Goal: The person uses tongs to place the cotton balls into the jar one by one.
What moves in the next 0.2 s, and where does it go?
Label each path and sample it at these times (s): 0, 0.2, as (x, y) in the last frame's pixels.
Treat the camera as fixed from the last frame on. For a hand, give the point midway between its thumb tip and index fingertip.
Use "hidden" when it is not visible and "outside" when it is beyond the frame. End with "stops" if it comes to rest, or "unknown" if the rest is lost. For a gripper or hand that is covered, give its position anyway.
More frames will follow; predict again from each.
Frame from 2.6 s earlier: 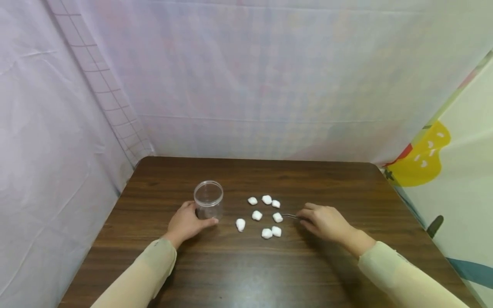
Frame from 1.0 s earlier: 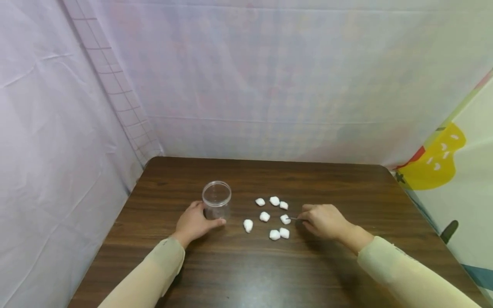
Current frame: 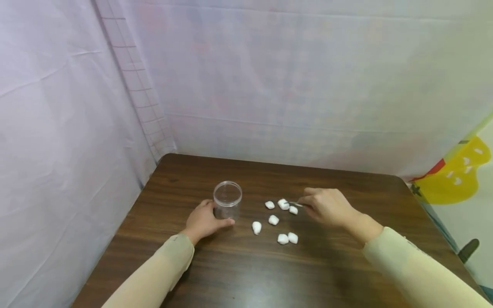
metal tweezers: (296, 204) (281, 192)
white cotton ball: (283, 204) (268, 194)
right hand: (306, 205) (292, 194)

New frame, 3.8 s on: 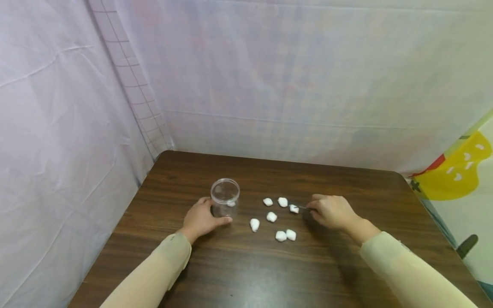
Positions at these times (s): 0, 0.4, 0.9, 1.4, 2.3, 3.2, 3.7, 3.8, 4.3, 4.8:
metal tweezers: (303, 208) (302, 203) (276, 184) (244, 180) (242, 190) (290, 216) (291, 228) (291, 229) (291, 234) (291, 235)
white cotton ball: (294, 209) (292, 204) (265, 186) (233, 182) (233, 210) stops
right hand: (315, 209) (313, 204) (288, 187) (258, 181) (255, 190) (303, 217) (305, 228) (305, 229) (305, 233) (304, 234)

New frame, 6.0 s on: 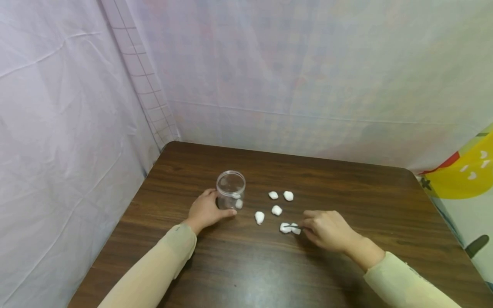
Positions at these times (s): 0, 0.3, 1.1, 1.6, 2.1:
metal tweezers: (296, 227) (295, 224) (286, 202) (265, 178) (246, 178)
white cotton ball: (285, 228) (285, 225) (275, 203) (255, 180) (236, 180)
right hand: (307, 226) (307, 224) (298, 203) (278, 180) (260, 178)

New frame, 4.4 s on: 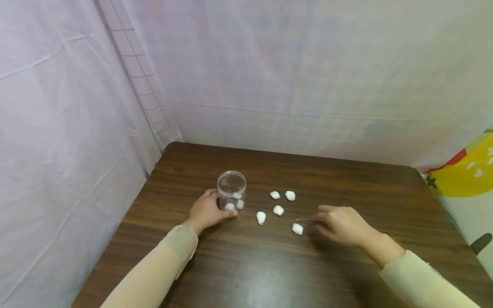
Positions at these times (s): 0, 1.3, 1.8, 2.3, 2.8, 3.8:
metal tweezers: (308, 221) (308, 227) (308, 227) (306, 225) (298, 209) (248, 178)
white cotton ball: (297, 228) (297, 229) (297, 229) (296, 227) (288, 211) (239, 180)
right hand: (320, 222) (320, 228) (319, 228) (317, 226) (309, 210) (263, 178)

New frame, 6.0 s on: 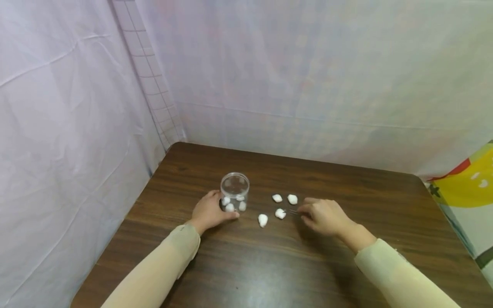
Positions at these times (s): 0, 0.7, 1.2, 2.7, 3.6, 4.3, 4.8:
metal tweezers: (293, 212) (292, 214) (292, 215) (291, 213) (291, 214) (293, 208) (286, 191)
white cotton ball: (280, 214) (280, 214) (280, 214) (280, 213) (279, 213) (283, 209) (275, 191)
right hand: (305, 213) (304, 216) (303, 215) (303, 214) (302, 215) (305, 210) (299, 193)

